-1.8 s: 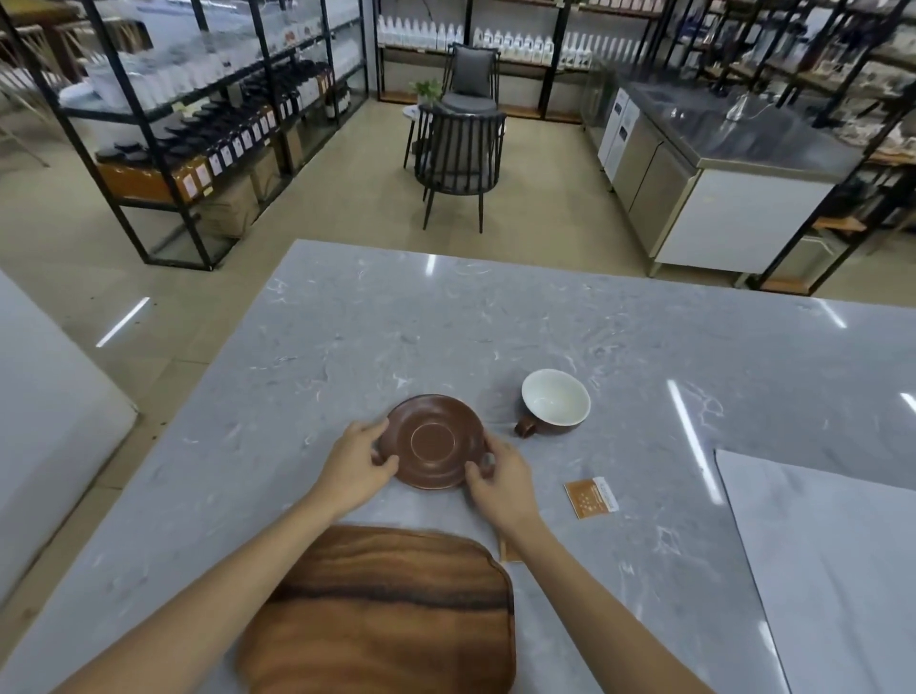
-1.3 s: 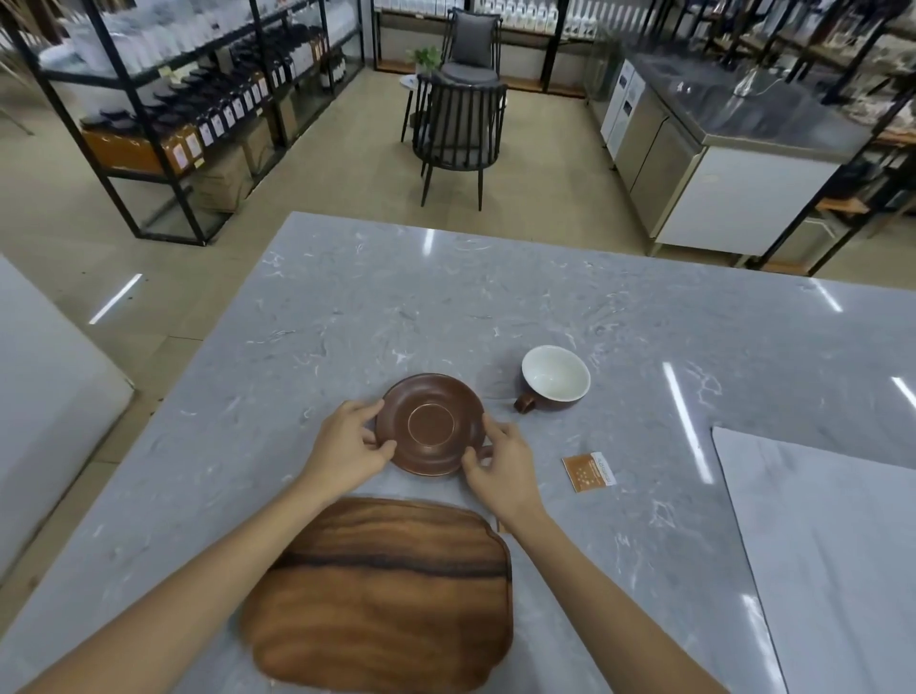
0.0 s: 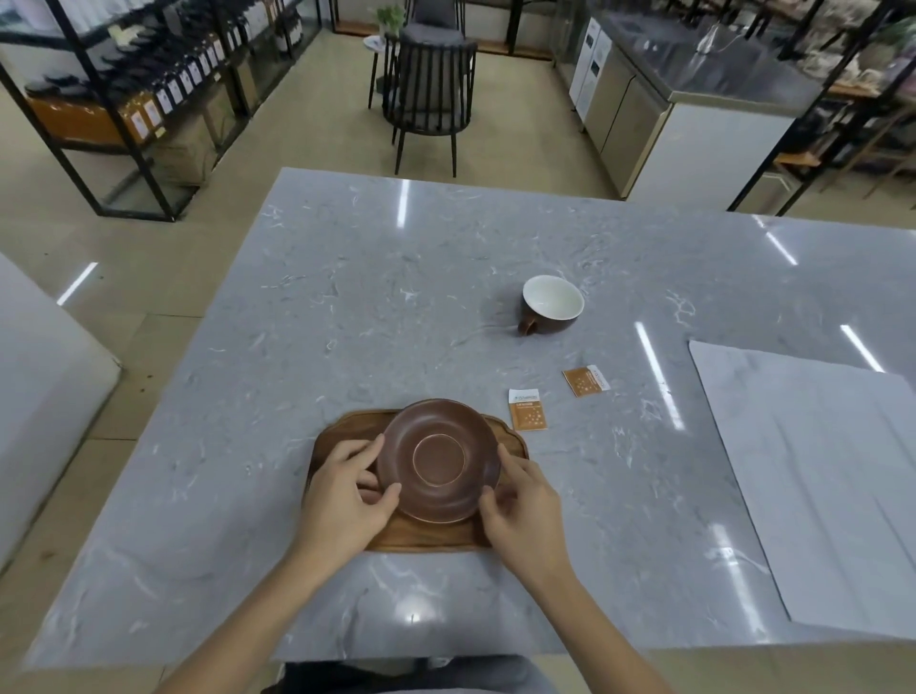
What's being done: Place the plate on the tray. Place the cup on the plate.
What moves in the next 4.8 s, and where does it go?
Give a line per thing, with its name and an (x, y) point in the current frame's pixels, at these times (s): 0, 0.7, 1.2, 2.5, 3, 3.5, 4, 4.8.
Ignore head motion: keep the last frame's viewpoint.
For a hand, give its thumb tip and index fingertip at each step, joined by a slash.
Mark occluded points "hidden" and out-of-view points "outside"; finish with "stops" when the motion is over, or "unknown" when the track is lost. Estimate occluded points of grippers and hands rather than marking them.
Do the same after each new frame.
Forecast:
brown saucer plate: (438, 461) (442, 469) (441, 468) (431, 480) stops
brown cup with white interior: (551, 303) (551, 303) (551, 303) (551, 303) (551, 303) (553, 300) (554, 304) (517, 311)
left hand: (398, 487)/(380, 433) (422, 524)/(386, 441) (427, 530)/(384, 446) (412, 385)/(410, 363) (513, 297)/(509, 276) (529, 308)/(535, 274) (532, 317)/(540, 281) (502, 335)/(494, 276)
right hand: (489, 488)/(491, 437) (459, 515)/(496, 443) (450, 530)/(498, 440) (542, 419)/(541, 408) (545, 346)/(542, 344) (527, 323)/(521, 325) (537, 337)/(533, 337) (506, 366)/(502, 368)

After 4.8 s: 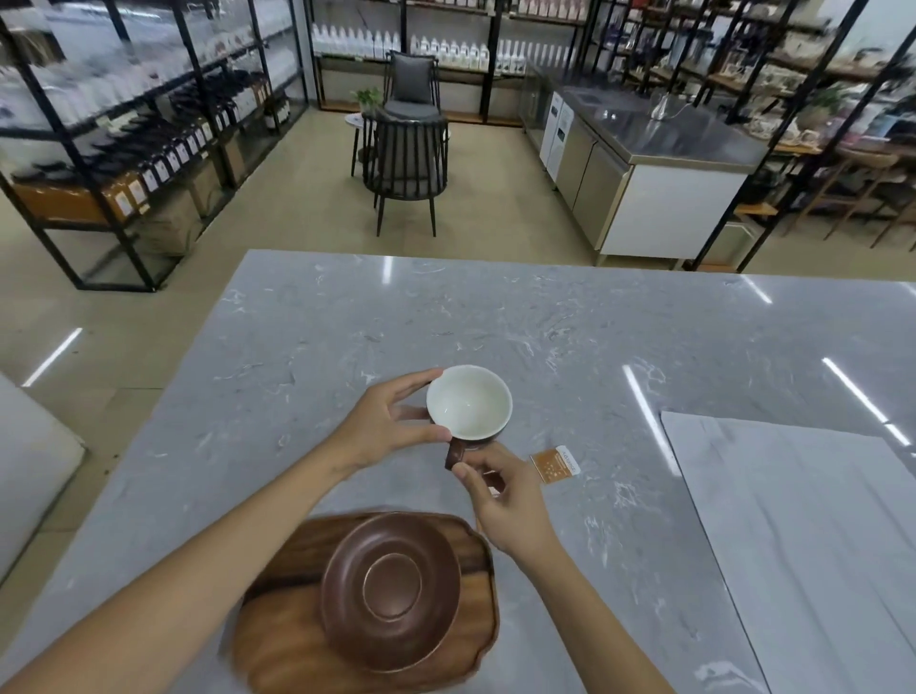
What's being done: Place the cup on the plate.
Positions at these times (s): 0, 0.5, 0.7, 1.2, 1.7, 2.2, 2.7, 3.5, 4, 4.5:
brown cup with white interior: (469, 405) (421, 499) (420, 533) (392, 566) (390, 572) (388, 577) (390, 576) (396, 567) (373, 565) (373, 565)
left hand: (451, 437)/(444, 370) (403, 556)/(390, 459) (405, 594)/(386, 492) (375, 629)/(353, 534) (370, 636)/(353, 543) (361, 645)/(355, 546) (361, 641)/(357, 551) (350, 634)/(345, 541) (457, 666)/(476, 616) outside
right hand: (459, 467)/(456, 470) (418, 584)/(409, 585) (419, 623)/(408, 628) (399, 656)/(387, 654) (390, 671)/(381, 671) (405, 628)/(429, 543) (410, 626)/(417, 557) (409, 628)/(428, 551) outside/(537, 663) outside

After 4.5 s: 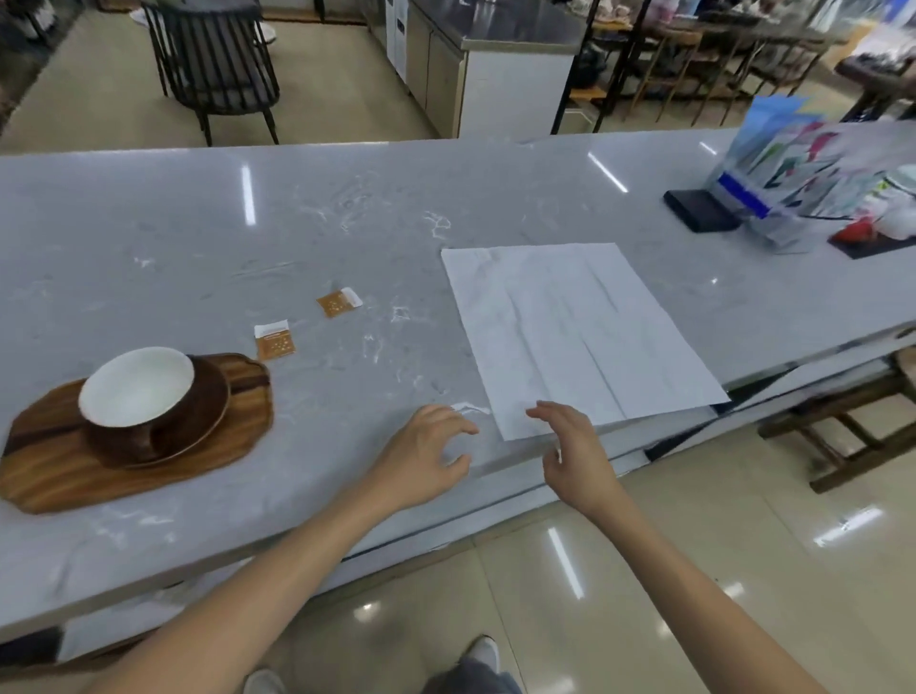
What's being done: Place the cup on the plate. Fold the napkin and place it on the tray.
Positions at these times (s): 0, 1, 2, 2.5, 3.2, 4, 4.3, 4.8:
white cloth napkin: (572, 332) (535, 328) (525, 297) (510, 221) (506, 195) (521, 374) (508, 389) (485, 412)
left hand: (465, 459)/(472, 432) (457, 359)/(463, 357) (410, 237)/(417, 229) (381, 51)/(385, 51) outside (388, 339)/(387, 332) (385, 336)/(388, 331) (389, 355)/(385, 347)
right hand: (564, 461)/(535, 418) (669, 389)/(663, 378) (765, 244)/(758, 241) (802, 103)/(783, 105) (784, 34)/(766, 61) (765, 327)/(748, 331) (708, 316)/(701, 319) (615, 344)/(614, 343)

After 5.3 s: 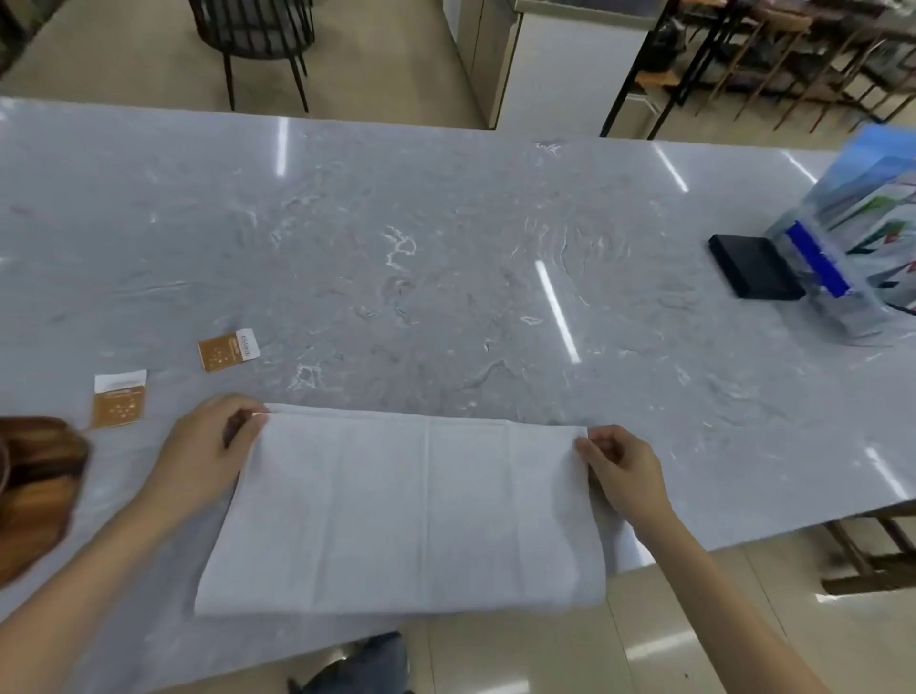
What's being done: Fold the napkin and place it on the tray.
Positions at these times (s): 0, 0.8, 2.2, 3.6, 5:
white cloth napkin: (418, 512) (412, 512) (405, 493) (409, 461) (416, 451)
left hand: (260, 421)/(266, 420) (276, 421)/(289, 400) (251, 409)/(259, 403) (335, 487)/(305, 433) (513, 326)/(517, 326)
right hand: (581, 443)/(584, 447) (574, 449)/(572, 442) (541, 412)/(550, 405) (537, 463)/(566, 425) (594, 393)/(597, 392)

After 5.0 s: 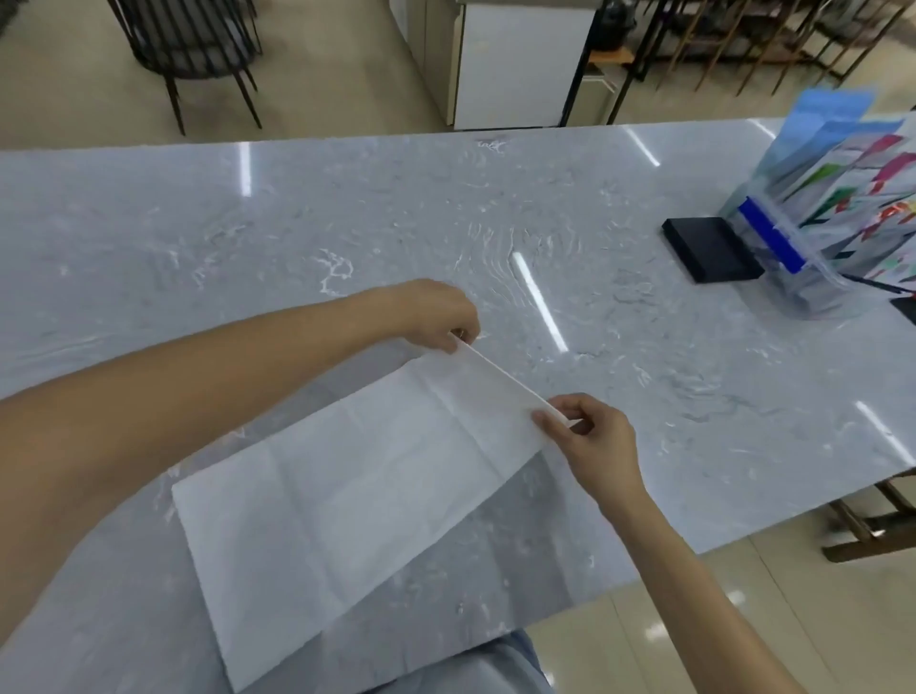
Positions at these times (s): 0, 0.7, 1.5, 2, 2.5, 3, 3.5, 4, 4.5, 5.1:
white cloth napkin: (358, 494) (338, 425) (327, 475) (334, 476) (334, 477) (334, 477) (337, 474) (326, 434) (324, 475) (328, 476)
left hand: (451, 346)/(457, 346) (254, 291)/(258, 290) (224, 560)/(241, 545) (231, 585)/(246, 572) (261, 519)/(274, 505) (313, 444)/(290, 393) (281, 407)/(289, 387) (256, 376)/(264, 367) (239, 504)/(262, 482) (255, 542)/(268, 519)
right hand: (538, 412)/(541, 410) (392, 257)/(395, 260) (413, 535)/(410, 526) (438, 542)/(429, 537) (408, 502)/(411, 492) (377, 432)/(403, 387) (402, 404)/(411, 376) (401, 364)/(399, 353) (431, 457)/(411, 442) (434, 495)/(419, 480)

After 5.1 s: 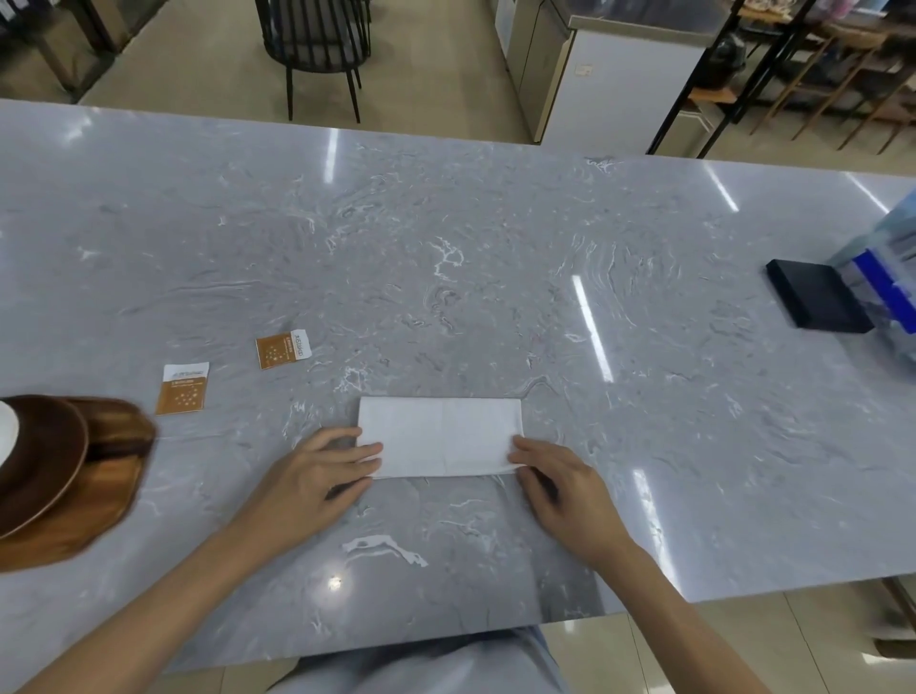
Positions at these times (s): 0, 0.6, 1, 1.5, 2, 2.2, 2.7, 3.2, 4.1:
white cloth napkin: (439, 436) (439, 437) (458, 435) (471, 433) (443, 437) (443, 437) (433, 448) (458, 443) (462, 444)
left hand: (369, 482)/(380, 465) (371, 482)/(378, 470) (446, 440)/(456, 405) (464, 444)/(473, 401) (421, 446)/(410, 394) (413, 444)/(402, 390) (403, 453)/(398, 426) (423, 413)/(422, 395) (425, 392)/(428, 383)
right hand: (527, 476)/(515, 459) (527, 481)/(515, 454) (524, 404)/(528, 394) (528, 402)/(526, 393) (476, 430)/(488, 387) (475, 434)/(490, 387) (488, 457)/(486, 427) (489, 382)/(480, 356) (494, 380)/(485, 363)

